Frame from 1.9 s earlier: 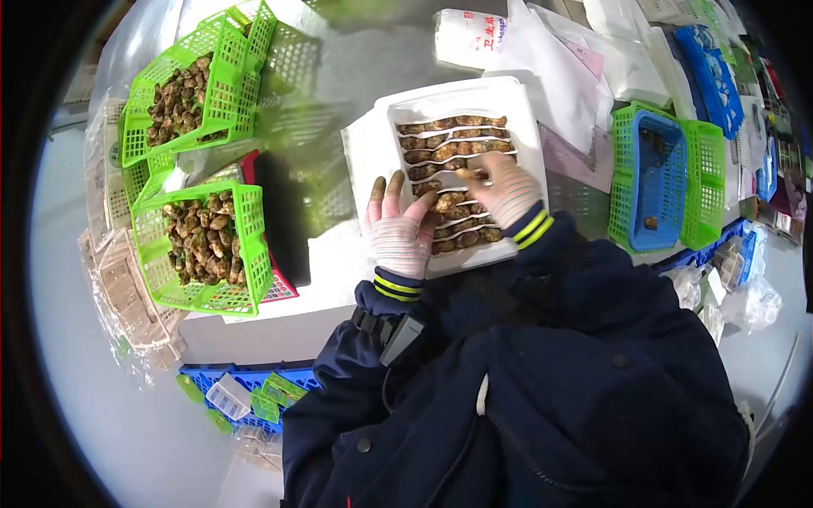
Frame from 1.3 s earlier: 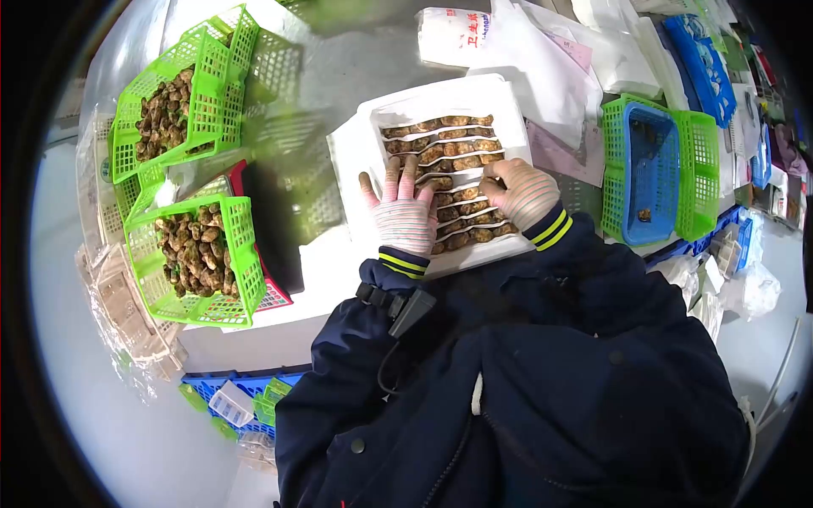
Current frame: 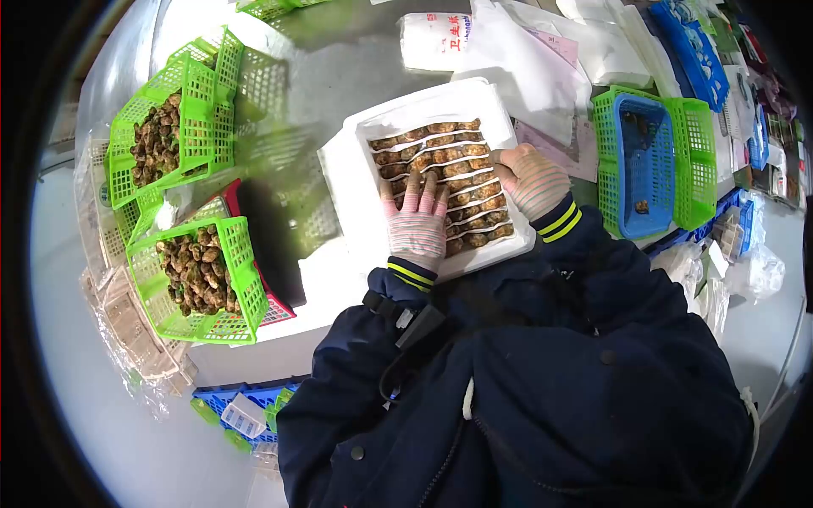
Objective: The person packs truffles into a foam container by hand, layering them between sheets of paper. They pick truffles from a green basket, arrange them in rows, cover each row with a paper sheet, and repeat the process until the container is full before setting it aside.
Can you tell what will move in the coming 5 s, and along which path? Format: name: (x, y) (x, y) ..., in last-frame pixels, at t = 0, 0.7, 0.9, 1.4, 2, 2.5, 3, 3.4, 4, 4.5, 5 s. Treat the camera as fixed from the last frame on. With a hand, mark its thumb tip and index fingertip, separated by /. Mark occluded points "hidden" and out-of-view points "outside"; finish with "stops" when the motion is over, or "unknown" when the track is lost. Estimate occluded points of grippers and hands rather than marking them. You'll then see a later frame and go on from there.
brown truffle: hidden hidden hidden hidden (669, 134) (629, 180) (395, 133) (395, 121) hidden hidden hidden
brown truffle: hidden hidden hidden hidden (637, 120) (637, 120) (637, 120) (637, 120) (631, 118) (445, 127) (431, 114)
left hand: (441, 219)/(443, 188) (407, 157)/(410, 122) (405, 161)/(405, 125) (408, 139)/(402, 139) (399, 151)/(391, 133) (573, 209)/(591, 185) (394, 148)/(385, 130) (387, 148)/(386, 125) (392, 153)/(392, 130) (387, 149)/(388, 131) (386, 148)/(388, 129)
right hand: (499, 166)/(498, 158) (453, 136)/(446, 120) (453, 134)/(448, 120) (450, 135)/(448, 129) (641, 177)/(639, 170) (623, 190)/(623, 181) (603, 122)/(596, 117) (635, 132)/(632, 128) (631, 122)/(639, 124) (461, 121)/(455, 126) (417, 116)/(431, 117)

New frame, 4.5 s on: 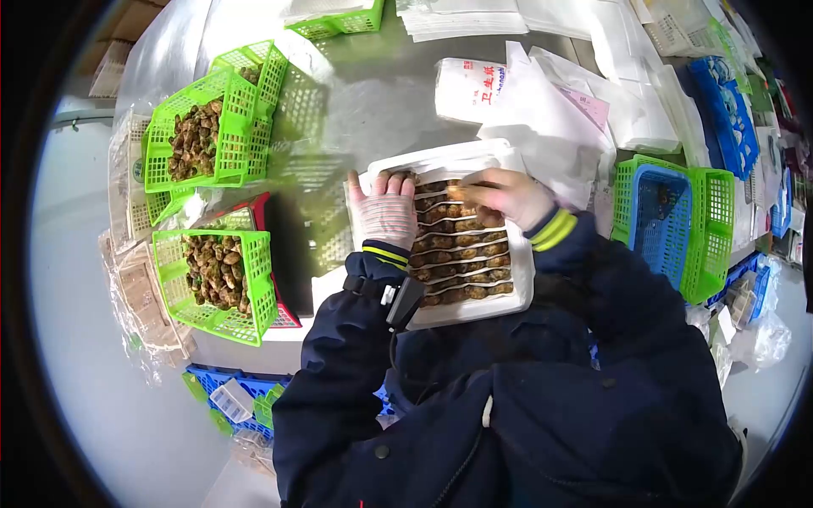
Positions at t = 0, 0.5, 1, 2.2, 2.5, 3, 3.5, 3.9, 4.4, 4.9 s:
brown truffle: (457, 192) (452, 169) hidden hidden hidden hidden hidden hidden hidden hidden
brown truffle: (663, 193) (663, 193) (663, 193) (439, 175) (450, 166) hidden hidden hidden hidden hidden
small light brown truffle: (651, 282) (651, 282) (651, 282) (651, 282) (651, 282) (658, 240) (485, 162) stops
left hand: (406, 197)/(409, 180) (405, 196)/(409, 179) (414, 194)/(416, 178) (478, 188)/(473, 170) (471, 183)/(479, 163) (467, 185)/(477, 167) (460, 179)/(461, 168) stops
right hand: (474, 187)/(470, 188) (439, 169)/(453, 168) (451, 181)/(454, 178) (614, 241)/(612, 220) (637, 277)/(638, 271) (640, 237)/(647, 237) (488, 175)/(494, 163) (491, 175)/(491, 165) (491, 169)/(491, 166) (483, 171)/(484, 168)

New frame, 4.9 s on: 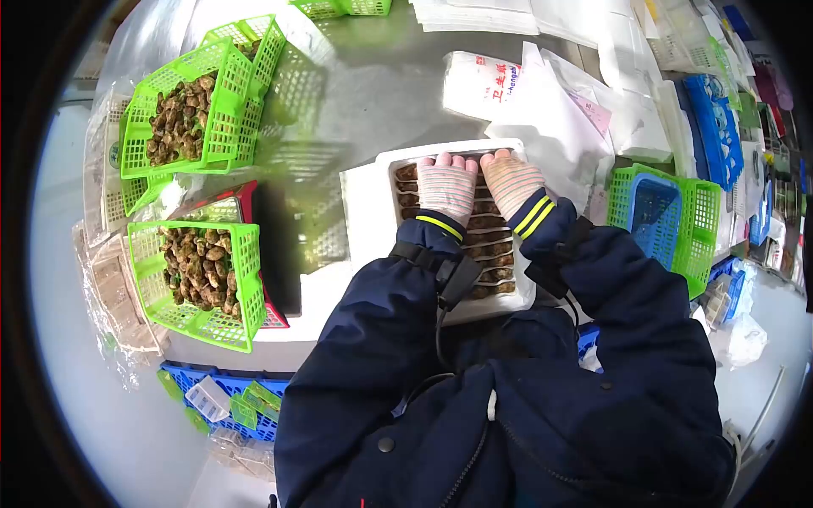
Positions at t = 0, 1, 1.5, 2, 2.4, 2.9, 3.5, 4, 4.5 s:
white foam container: (457, 231) (460, 237) (457, 236) (457, 236) (457, 236) (457, 236) (457, 236) (437, 218) hidden
white paper liner sheet: (363, 218) (363, 218) (368, 230) (455, 238) (468, 230) (453, 223) (460, 219) (438, 217) hidden
white paper liner sheet: hidden (534, 218) (465, 240) (506, 210) hidden hidden hidden hidden hidden
left hand: (464, 175)/(465, 168) (402, 255)/(382, 231) (381, 288)/(394, 289) (476, 324)/(478, 309) (497, 303)/(500, 284) (481, 287)/(467, 253) (450, 282)/(441, 253) (394, 227)/(379, 219) unknown
right hand: (493, 170)/(494, 167) (560, 243)/(534, 231) (462, 223)/(473, 182) (451, 220)/(448, 191) (546, 201)/(541, 188) (475, 223)/(489, 182) (477, 217)/(497, 185) (566, 280)/(563, 274) unknown

